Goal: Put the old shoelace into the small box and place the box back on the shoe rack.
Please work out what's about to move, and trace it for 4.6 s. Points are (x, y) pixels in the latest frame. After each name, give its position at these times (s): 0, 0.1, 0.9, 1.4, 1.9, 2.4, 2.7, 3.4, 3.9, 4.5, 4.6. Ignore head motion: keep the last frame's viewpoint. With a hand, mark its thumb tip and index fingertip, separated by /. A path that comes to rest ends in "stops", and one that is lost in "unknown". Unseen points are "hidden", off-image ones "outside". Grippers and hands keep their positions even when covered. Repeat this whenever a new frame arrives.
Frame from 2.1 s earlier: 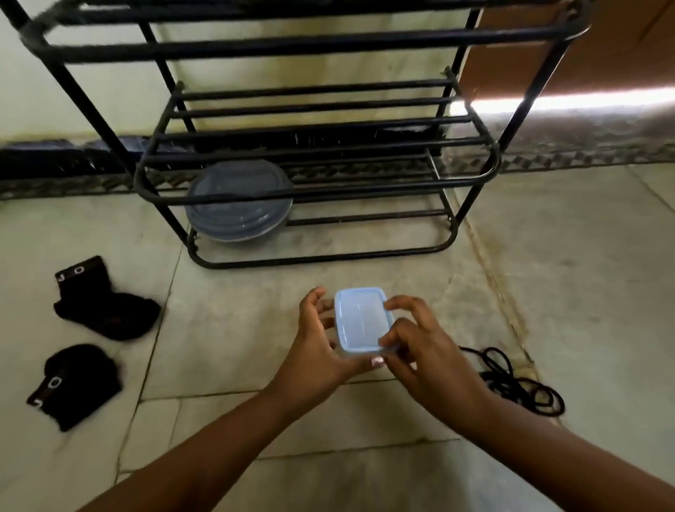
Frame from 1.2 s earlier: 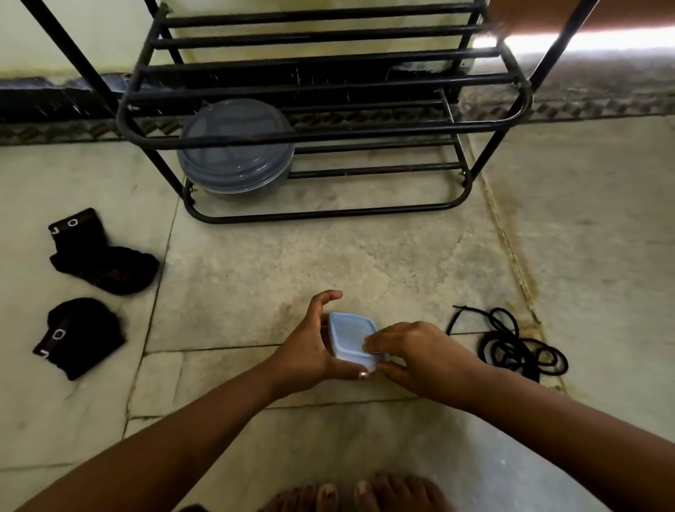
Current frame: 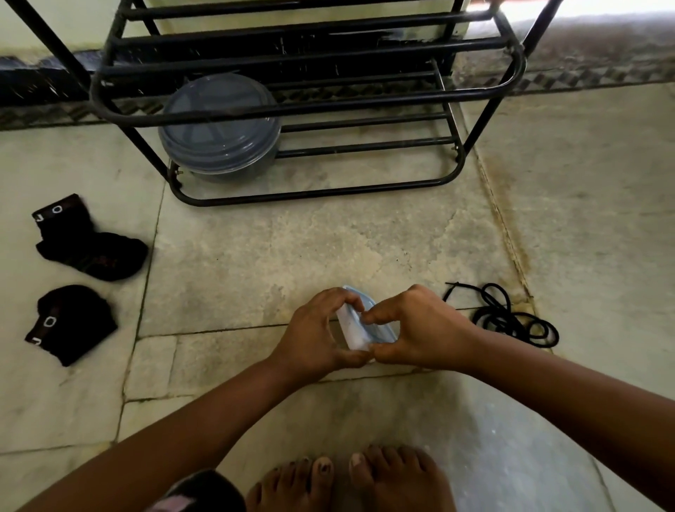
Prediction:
small white plastic box: (358, 327) (359, 335) (356, 335) (365, 336) (367, 341) (365, 345) (363, 341) (362, 349) (362, 350) stops
small blue lid: (370, 315) (376, 319) (392, 301) (398, 308) stops
black shoelace: (506, 319) (506, 319) (506, 319) (490, 322) (461, 328) (369, 342) (355, 343) (356, 345) (357, 342) (374, 356) (380, 356)
left hand: (372, 355)/(365, 308) (369, 366)/(364, 303) (364, 386)/(334, 288) (370, 382)/(349, 296) (366, 382)/(339, 295) (373, 388)/(345, 306) (371, 384)/(343, 307) (359, 349)/(371, 289) (374, 302)/(373, 286) (345, 365)/(361, 354) (347, 365)/(358, 362)
right hand: (365, 346)/(352, 322) (374, 339)/(357, 323) (399, 351)/(397, 335) (471, 353)/(498, 295) (469, 334)/(461, 322) (371, 336)/(369, 311) (380, 376)/(366, 352) (385, 369)/(366, 361) (387, 388)/(366, 369) (398, 359)/(383, 355) (407, 363)/(396, 321)

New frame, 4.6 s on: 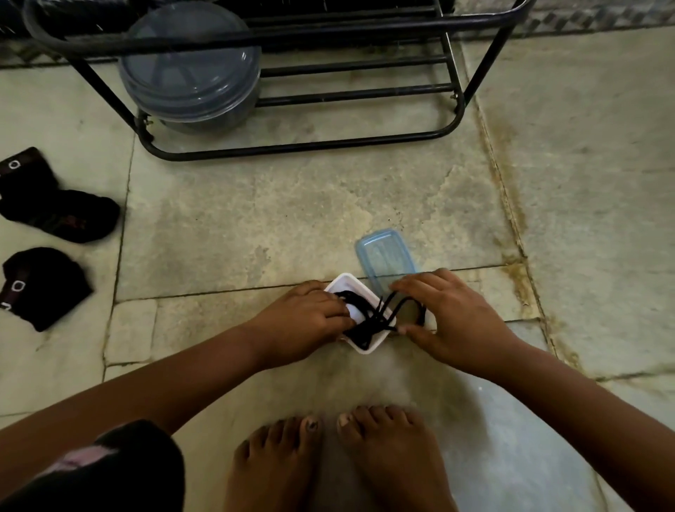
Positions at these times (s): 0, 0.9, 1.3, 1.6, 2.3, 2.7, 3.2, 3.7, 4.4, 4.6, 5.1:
small white plastic box: (356, 314) (362, 320) (351, 319) (353, 322) (356, 327) (346, 327) (351, 328) (349, 328) (351, 329) (350, 329) (360, 332)
small blue lid: (386, 259) (386, 259) (386, 259) (386, 259) (384, 264) (335, 322) (338, 317) (339, 322) (345, 326) (346, 326) (357, 330)
black shoelace: (368, 316) (356, 327) (353, 324) (349, 325) (351, 327) (344, 328) (344, 328) (344, 328) (344, 328) (344, 328) (355, 332)
left hand: (335, 326)/(347, 323) (349, 323)/(350, 321) (348, 308)/(344, 282) (354, 321)/(343, 288) (334, 321)/(323, 299) (336, 315)/(323, 294) (326, 334)/(323, 323) (322, 331)/(325, 323) (325, 327)/(329, 295) (329, 327)/(351, 284) (330, 321)/(354, 280)
right hand: (397, 323)/(386, 281) (360, 303)/(360, 302) (354, 305)/(345, 297) (349, 321)/(328, 317) (380, 292)/(394, 249) (335, 352)/(322, 289) (352, 358)/(344, 298) (346, 352)/(334, 297) (346, 357)/(338, 304) (350, 356)/(339, 306) (366, 361)/(365, 292)

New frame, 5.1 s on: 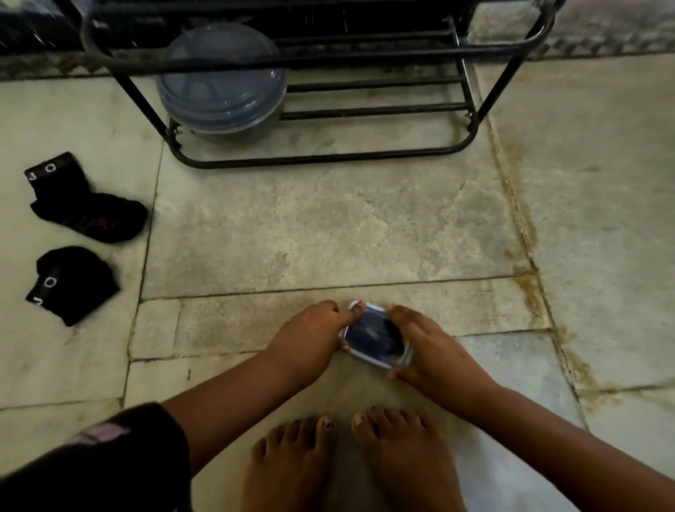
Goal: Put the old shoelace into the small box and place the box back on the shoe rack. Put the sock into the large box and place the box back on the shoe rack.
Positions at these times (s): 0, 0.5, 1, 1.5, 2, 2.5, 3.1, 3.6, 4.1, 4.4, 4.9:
small white plastic box: (376, 337) (378, 306) (384, 78) outside outside outside stops
small blue lid: (376, 334) (378, 303) (384, 69) outside outside outside stops
black shoelace: (374, 336) (379, 305) (384, 62) outside outside outside stops
large round clear container: (224, 89) (224, 89) (224, 89) (224, 89) (224, 89) (224, 89) (224, 89) (232, 97) (239, 159) (219, 229) (253, 319)
round gray lid: (221, 77) (221, 77) (221, 77) (221, 77) (221, 77) (221, 77) (221, 77) (227, 80) (232, 146) (210, 222) (241, 319)
left hand: (347, 326)/(370, 287) (369, 317)/(361, 305) (363, 106)/(371, 70) outside outside outside (239, 113)/(240, 108) (194, 91)/(191, 113) (215, 180)/(212, 193) (140, 232)/(148, 246) (200, 356)/(195, 350)
right hand: (382, 365)/(381, 298) (407, 316)/(398, 319) (412, 109)/(410, 96) outside outside outside (351, 71)/(345, 80) (261, 82)/(269, 101) (266, 160)/(271, 163) (268, 224)/(271, 224) (252, 268)/(257, 240)

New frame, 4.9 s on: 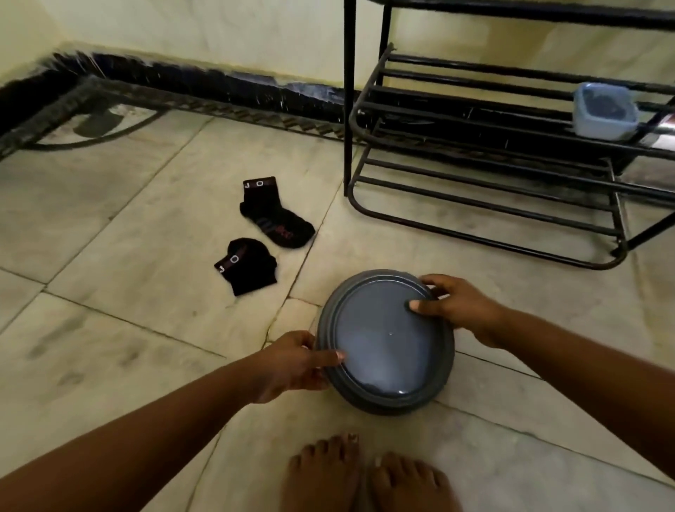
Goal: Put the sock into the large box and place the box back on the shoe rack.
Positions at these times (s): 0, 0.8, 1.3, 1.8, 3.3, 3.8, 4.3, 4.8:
large round clear container: (385, 345) (399, 379) (367, 348) (361, 324) (363, 310) stops
round gray lid: (385, 340) (405, 370) (394, 375) (532, 303) (401, 309) stops
black ankle sock: (272, 214) (272, 214) (272, 214) (272, 214) (271, 215) (285, 321) (284, 318) (293, 319)
black ankle sock: (247, 265) (247, 265) (247, 265) (247, 265) (249, 267) (224, 282) (225, 287) (225, 287)
left hand: (346, 356)/(331, 351) (370, 458)/(355, 427) (351, 316)/(358, 320) (312, 283)/(316, 288) (253, 287)/(249, 259) (239, 304)/(241, 281) (270, 293)/(269, 307) (280, 321)/(264, 281)
right hand: (406, 303)/(408, 282) (416, 336)/(403, 302) (412, 355)/(397, 325) (395, 440)/(388, 460) (287, 258)/(292, 240) (272, 390)/(264, 389) (278, 277)/(274, 278) (296, 289)/(290, 276)

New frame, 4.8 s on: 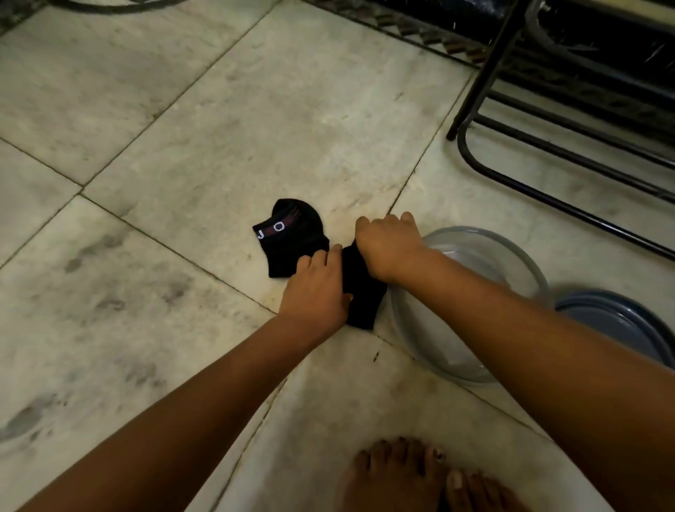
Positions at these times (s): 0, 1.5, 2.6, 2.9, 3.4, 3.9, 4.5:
black ankle sock: (362, 285) (440, 295) (432, 291) (432, 291) (432, 291) hidden hidden
black ankle sock: (291, 236) (291, 236) (305, 318) (310, 313) (298, 308) (447, 283) (467, 296)
left hand: (351, 288)/(338, 235) (433, 288)/(433, 271) (288, 296)/(278, 285) (294, 276)/(285, 266) (295, 288)/(289, 278) (423, 257)/(422, 236) (461, 307)/(474, 256)
right hand: (376, 253)/(370, 234) (467, 262)/(450, 255) (327, 380)/(315, 362) (331, 382)/(318, 375) (318, 310)/(331, 277) (478, 279)/(468, 284) (481, 324)/(466, 286)

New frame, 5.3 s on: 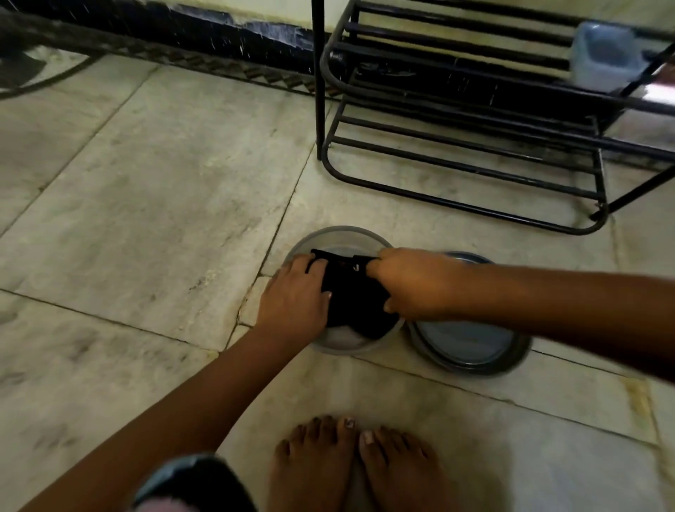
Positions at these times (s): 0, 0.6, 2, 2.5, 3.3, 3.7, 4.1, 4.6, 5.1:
large round clear container: (343, 289) (344, 292) (371, 313) (371, 316) (371, 317) (386, 266) (401, 157) (392, 128) (391, 114)
round gray lid: (468, 325) (474, 308) (371, 308) (371, 312) (370, 314) (385, 261) (401, 146) (394, 117) (392, 107)
black ankle sock: (335, 296) (320, 293) hidden hidden hidden hidden hidden hidden hidden
left hand: (330, 288)/(323, 251) (312, 323)/(284, 272) (321, 299)/(309, 295) (324, 307)/(313, 312) (337, 278)/(319, 284) (337, 269)/(327, 269) (376, 146)/(356, 149) (363, 122)/(354, 121) (360, 120)/(362, 110)
right hand: (368, 386)/(367, 400) (426, 336)/(428, 321) (414, 270)/(420, 291) (410, 272)/(421, 291) (409, 278)/(421, 280) (436, 267)/(434, 278) (442, 150)/(439, 159) (430, 119)/(427, 132) (428, 129)/(422, 132)

